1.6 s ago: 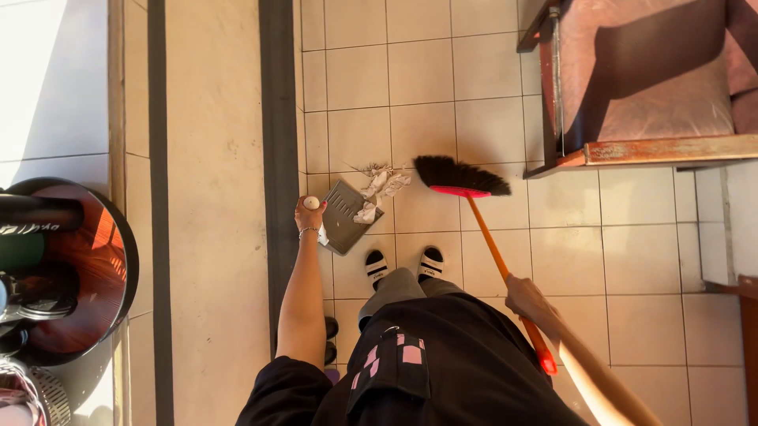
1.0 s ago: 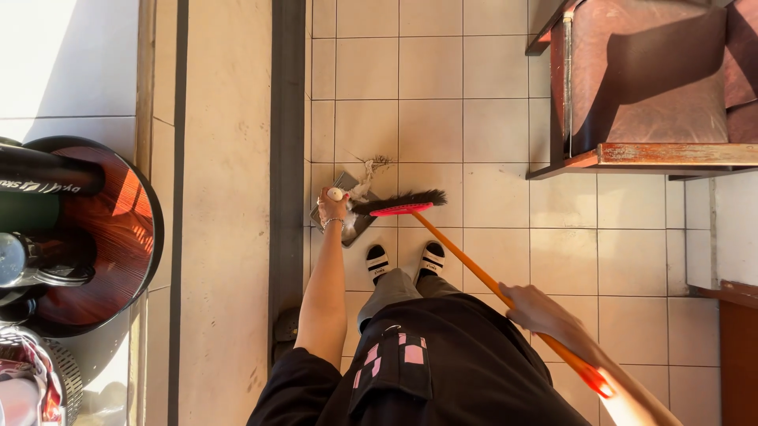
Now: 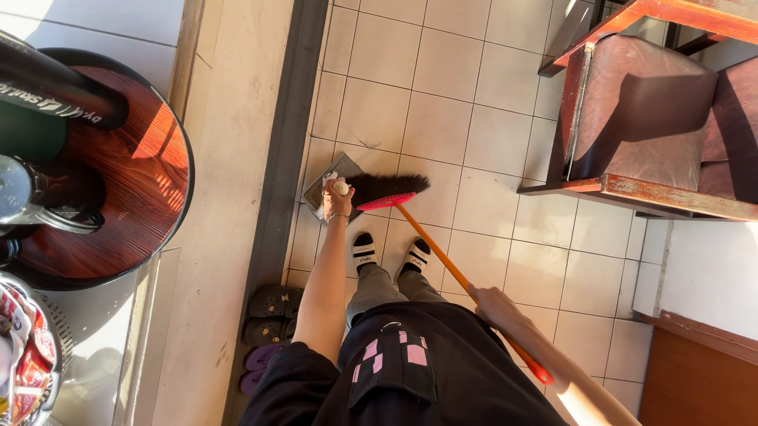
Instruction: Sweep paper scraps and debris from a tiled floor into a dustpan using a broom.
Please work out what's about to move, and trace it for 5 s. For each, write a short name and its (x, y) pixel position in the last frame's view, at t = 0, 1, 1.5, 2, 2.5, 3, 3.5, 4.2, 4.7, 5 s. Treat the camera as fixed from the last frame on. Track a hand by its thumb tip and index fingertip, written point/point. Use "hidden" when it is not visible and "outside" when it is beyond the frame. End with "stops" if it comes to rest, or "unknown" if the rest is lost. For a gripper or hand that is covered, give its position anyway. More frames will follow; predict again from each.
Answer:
broom with orange handle and black bristles: (424, 235) (431, 210) (445, 205) (446, 206) (435, 240) (421, 179) (421, 242) (415, 215) (441, 201) (460, 194)
gray long-handled dustpan: (339, 191) (350, 190) (350, 199) (341, 213) (337, 212) (337, 213) (328, 211) (332, 211) (340, 203) (343, 209)
pile of crumpled white paper scraps: (329, 196) (342, 201) (346, 213) (332, 223) (326, 221) (324, 223) (317, 224) (321, 221) (343, 219) (345, 223)
left hand: (354, 189)/(340, 182) (353, 190)/(336, 182) (336, 200)/(322, 198) (349, 193)/(330, 192) (348, 192)/(327, 188) (345, 193)/(325, 190) (346, 194)/(329, 192) (342, 194)/(325, 191) (345, 201)/(332, 200) (343, 204)/(328, 203)
right hand: (481, 305)/(471, 283) (479, 271)/(470, 255) (499, 289)/(502, 268) (490, 287)/(486, 268) (505, 314)/(503, 289) (460, 248)/(454, 230) (497, 315)/(490, 288) (475, 290)/(472, 268) (494, 293)/(499, 271) (495, 282)/(502, 262)

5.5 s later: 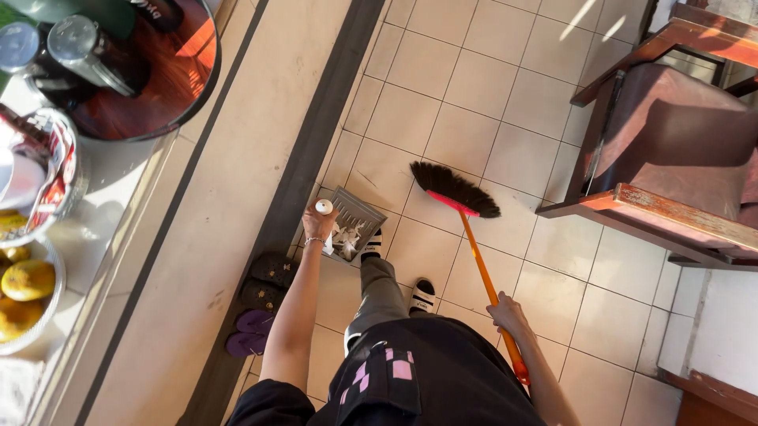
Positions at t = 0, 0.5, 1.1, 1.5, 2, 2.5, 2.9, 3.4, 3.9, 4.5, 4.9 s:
broom with orange handle and black bristles: (471, 240) (474, 259) (457, 280) (433, 183) (406, 208) (413, 271) (426, 221) (412, 221) (429, 255) (412, 217) (422, 267)
gray long-handled dustpan: (352, 226) (363, 255) (355, 243) (358, 237) (355, 234) (350, 242) (350, 239) (348, 240) (356, 239) stops
pile of crumpled white paper scraps: (343, 238) (358, 268) (352, 255) (358, 253) (354, 250) (341, 253) (345, 254) (345, 254) (353, 254) stops
left hand: (335, 207)/(327, 203) (354, 232)/(341, 226) (352, 236)/(337, 227) (357, 239)/(342, 229) (356, 245)/(345, 237) (359, 239)/(348, 230) (357, 241)/(346, 232) (355, 246)/(343, 238) stops
right hand: (488, 305)/(498, 291) (492, 314)/(493, 310) (518, 349)/(520, 317) (455, 240)/(461, 217) (438, 261)/(437, 249) (463, 331)/(462, 303) (476, 296)/(482, 269) (433, 273)/(440, 256) (471, 315)/(477, 293) (441, 276)/(441, 264) (463, 327)/(464, 303)

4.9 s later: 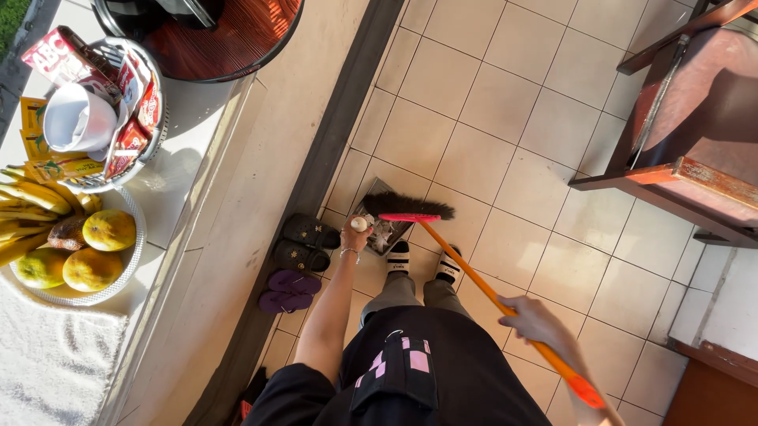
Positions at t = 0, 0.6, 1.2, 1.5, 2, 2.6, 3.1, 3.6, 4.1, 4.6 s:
broom with orange handle and black bristles: (456, 258) (452, 203) (443, 273) (459, 221) (486, 203) (461, 247) (449, 188) (432, 221) (453, 221) (436, 222)
gray long-handled dustpan: (379, 218) (372, 223) (366, 225) (367, 220) (369, 228) (371, 247) (374, 240) (372, 239) (368, 245) (353, 249)
pile of crumpled white paper scraps: (377, 233) (367, 239) (362, 239) (363, 234) (367, 243) (370, 259) (375, 255) (373, 253) (370, 258) (344, 263)
left hand: (373, 228)/(364, 220) (361, 228)/(349, 219) (359, 225)/(348, 214) (359, 225)/(347, 215) (360, 229)/(347, 221) (361, 235)/(343, 229) (363, 230)/(345, 227) (362, 229)/(348, 226) stops
right hand: (499, 321)/(499, 297) (470, 278)/(479, 255) (500, 349)/(499, 323) (498, 312)/(505, 287) (520, 271)/(525, 249) (517, 295)/(509, 282) (501, 246)/(498, 223) (485, 259)/(480, 255) (519, 282)/(514, 256) (478, 287)/(477, 267)

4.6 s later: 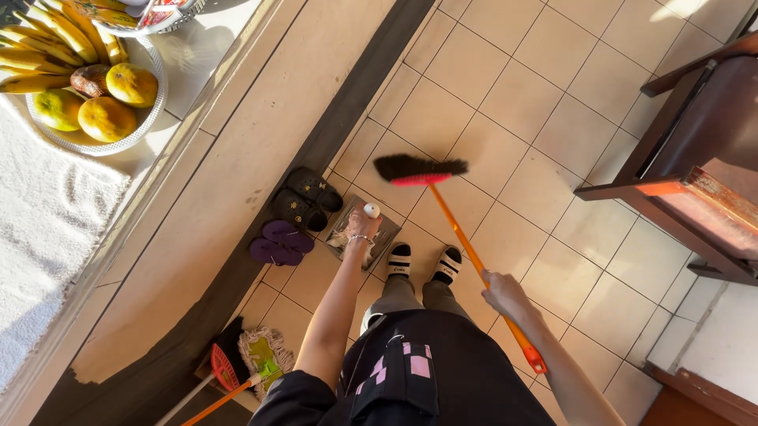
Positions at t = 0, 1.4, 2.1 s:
broom with orange handle and black bristles: (451, 220) (454, 281) (448, 244)
right hand: (483, 292)/(485, 272) (506, 353)/(502, 326) (479, 306)/(476, 295)

